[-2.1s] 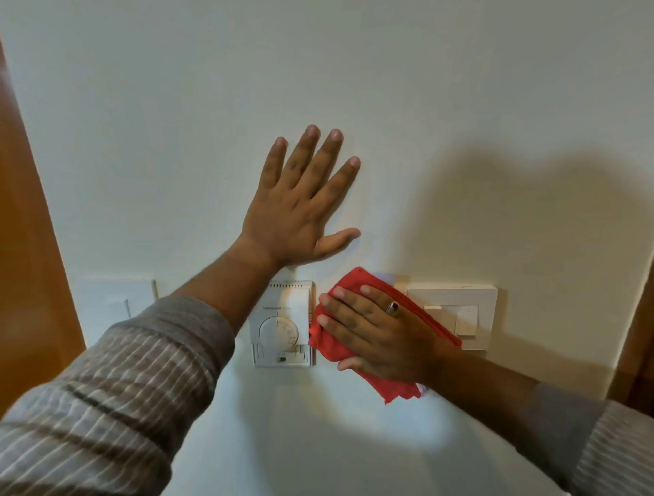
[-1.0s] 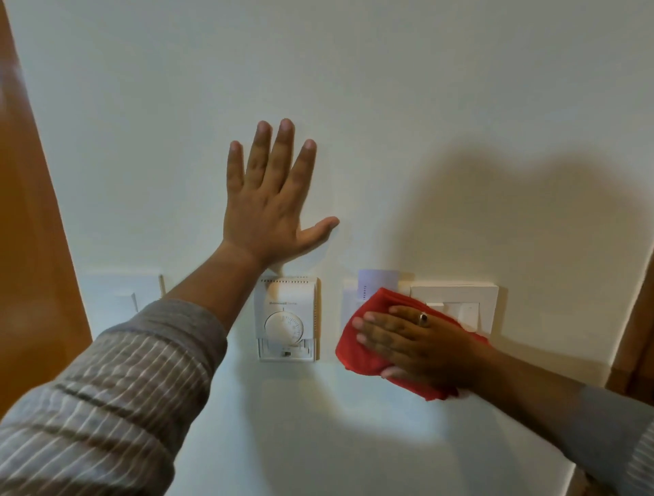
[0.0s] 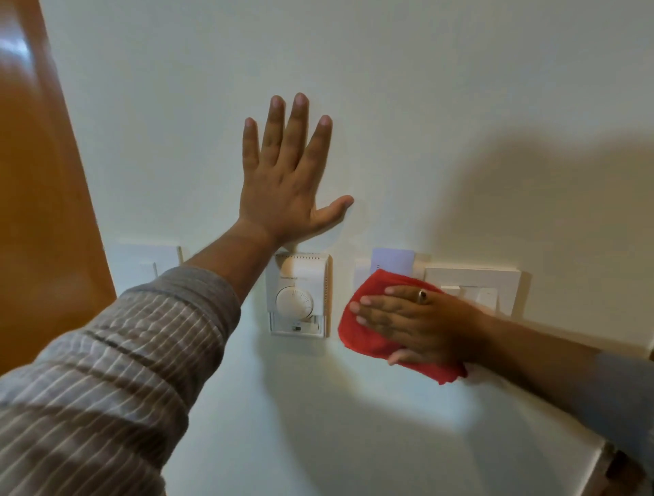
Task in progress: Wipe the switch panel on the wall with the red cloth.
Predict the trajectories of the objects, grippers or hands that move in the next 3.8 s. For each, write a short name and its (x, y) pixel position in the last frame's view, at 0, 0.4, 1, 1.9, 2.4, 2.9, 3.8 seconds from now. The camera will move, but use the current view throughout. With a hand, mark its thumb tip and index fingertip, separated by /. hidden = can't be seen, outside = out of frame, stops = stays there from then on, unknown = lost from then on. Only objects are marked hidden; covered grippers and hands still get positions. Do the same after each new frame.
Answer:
red cloth: (400, 326) (386, 317) (408, 330) (403, 333) (381, 317) (384, 322) (402, 342)
left hand: (348, 187)/(317, 114) (345, 188)/(314, 115) (344, 192)/(315, 116) (342, 195)/(315, 118) (343, 194)/(315, 119) (343, 193)/(315, 119) (345, 202)/(313, 126)
right hand: (383, 350)/(357, 308) (359, 345)/(342, 288) (388, 362)/(370, 304) (390, 337)/(373, 308) (358, 328)/(352, 282) (364, 327)/(344, 301) (392, 308)/(380, 288)

